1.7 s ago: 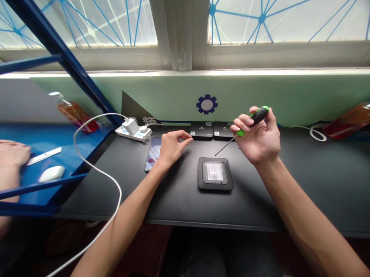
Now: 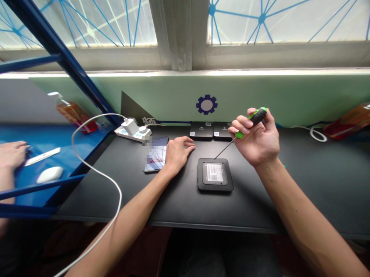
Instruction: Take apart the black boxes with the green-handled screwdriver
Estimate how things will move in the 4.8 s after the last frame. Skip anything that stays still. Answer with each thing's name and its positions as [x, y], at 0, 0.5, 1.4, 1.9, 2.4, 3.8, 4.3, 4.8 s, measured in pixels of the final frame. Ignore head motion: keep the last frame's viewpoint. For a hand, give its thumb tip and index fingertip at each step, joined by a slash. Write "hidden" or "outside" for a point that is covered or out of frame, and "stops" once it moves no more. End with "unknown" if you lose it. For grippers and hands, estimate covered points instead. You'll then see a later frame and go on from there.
screwdriver with lime green and black handle: [245, 130] [246, 131] [227, 136] stops
left hand: [195, 147]/[195, 144] [212, 156]/[198, 156] [223, 176]/[216, 161] [222, 173]/[217, 163] stops
right hand: [264, 103]/[259, 114] [265, 102]/[259, 114] [240, 117]/[224, 127] [242, 114]/[228, 122] [240, 115]/[229, 124] [241, 114]/[226, 124] [236, 119]/[230, 120] [236, 115]/[227, 123]

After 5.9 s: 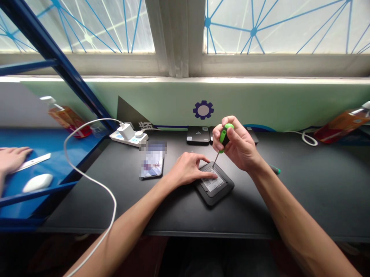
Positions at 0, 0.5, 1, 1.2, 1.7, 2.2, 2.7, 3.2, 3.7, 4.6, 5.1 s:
screwdriver with lime green and black handle: [223, 141] [222, 140] [222, 141] [223, 140] [224, 141] [222, 140] [221, 141] [224, 141] [226, 140] [287, 121] [310, 144]
black box with white label: [214, 184] [214, 184] [214, 184] [214, 184] [214, 184] [214, 184] [214, 184] [214, 184] [214, 184] [218, 182] [216, 163]
left hand: [219, 177]/[209, 164] [219, 174]/[211, 163] [219, 175]/[211, 163] [219, 175]/[211, 163] [219, 177]/[215, 164] [219, 177]/[214, 163] [219, 177]/[214, 164] [219, 177]/[215, 164] [219, 178]/[215, 164] [219, 203]/[225, 159] [213, 180]/[221, 139]
right hand: [229, 127]/[225, 127] [228, 125]/[221, 129] [232, 121]/[219, 129] [233, 124]/[224, 126] [231, 124]/[223, 129] [232, 121]/[217, 130] [234, 121]/[215, 132] [242, 116]/[217, 132] [242, 117]/[221, 132] [318, 97]/[297, 104] [335, 128]/[315, 139]

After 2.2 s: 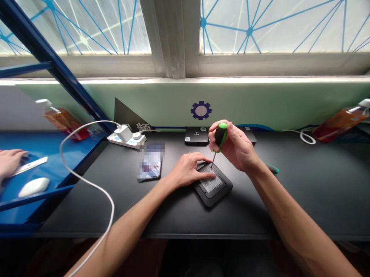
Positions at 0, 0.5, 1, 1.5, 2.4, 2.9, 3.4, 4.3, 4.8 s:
screwdriver with lime green and black handle: [219, 142] [218, 142] [221, 142] [222, 141] [283, 121] [307, 143] [301, 149] [221, 134] [217, 138]
black box with white label: [212, 185] [212, 186] [212, 185] [212, 185] [216, 183] [213, 165] [211, 162] [213, 181] [214, 185]
left hand: [217, 178]/[212, 164] [217, 178]/[212, 165] [217, 178]/[213, 165] [218, 179]/[213, 165] [218, 204]/[223, 160] [211, 181]/[218, 140] [213, 179]/[213, 139] [226, 187]/[215, 160] [221, 182]/[214, 164]
right hand: [228, 122]/[214, 131] [230, 122]/[212, 134] [237, 117]/[214, 134] [238, 118]/[218, 133] [313, 97]/[292, 104] [331, 127]/[311, 138] [318, 122]/[309, 135] [232, 106]/[224, 129] [221, 117]/[216, 134]

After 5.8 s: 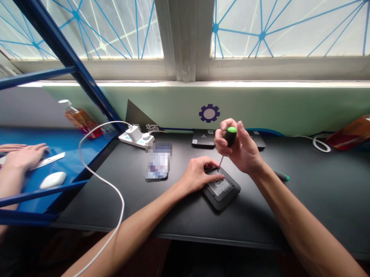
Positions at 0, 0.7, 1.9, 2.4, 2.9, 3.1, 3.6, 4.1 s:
right hand: [234, 122]/[226, 133] [232, 125]/[229, 132] [237, 125]/[231, 140] [239, 124]/[230, 139] [241, 124]/[229, 134] [235, 128]/[230, 134] [236, 125]/[229, 138] [240, 124]/[228, 139]

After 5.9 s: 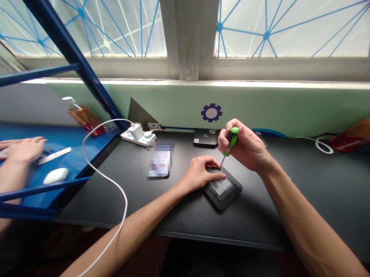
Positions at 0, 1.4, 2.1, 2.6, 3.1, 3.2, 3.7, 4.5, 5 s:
screwdriver with lime green and black handle: [230, 145] [233, 145] [231, 142] [231, 142] [229, 142] [231, 142] [230, 141] [238, 140] [257, 131]
left hand: [228, 177]/[221, 170] [228, 177]/[221, 169] [227, 177]/[220, 169] [228, 177]/[220, 170] [228, 177]/[220, 170] [228, 177]/[220, 169] [228, 177]/[220, 169] [228, 177]/[221, 169] [218, 160]/[218, 161]
right hand: [239, 126]/[230, 134] [247, 120]/[231, 138] [244, 121]/[228, 136] [242, 125]/[226, 132] [241, 123]/[226, 136] [245, 120]/[225, 137] [242, 124]/[226, 133] [262, 111]/[238, 133] [291, 95]/[267, 119]

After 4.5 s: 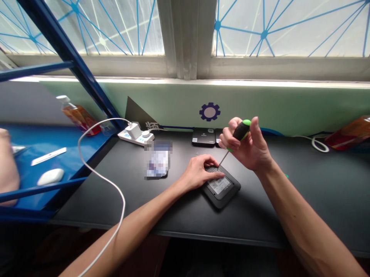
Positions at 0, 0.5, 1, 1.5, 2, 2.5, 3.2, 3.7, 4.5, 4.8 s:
screwdriver with lime green and black handle: [236, 138] [255, 129] [313, 145] [306, 154] [287, 163] [283, 162] [278, 164] stops
left hand: [226, 176]/[219, 168] [216, 159]/[216, 160] [193, 149]/[197, 147] [193, 152]/[196, 152] [191, 154]/[196, 148] [193, 153]/[196, 147] [195, 153]/[194, 146] [191, 147]/[193, 143] [197, 142]/[198, 141] [195, 140]/[196, 138]
right hand: [260, 110]/[236, 132] [289, 94]/[265, 118] [346, 119]/[315, 130] [310, 158]/[312, 151] [288, 169]/[291, 160] [284, 167]/[284, 160] [280, 168]/[280, 162] [280, 167]/[279, 163] [284, 163]/[285, 159] [285, 162]/[286, 159]

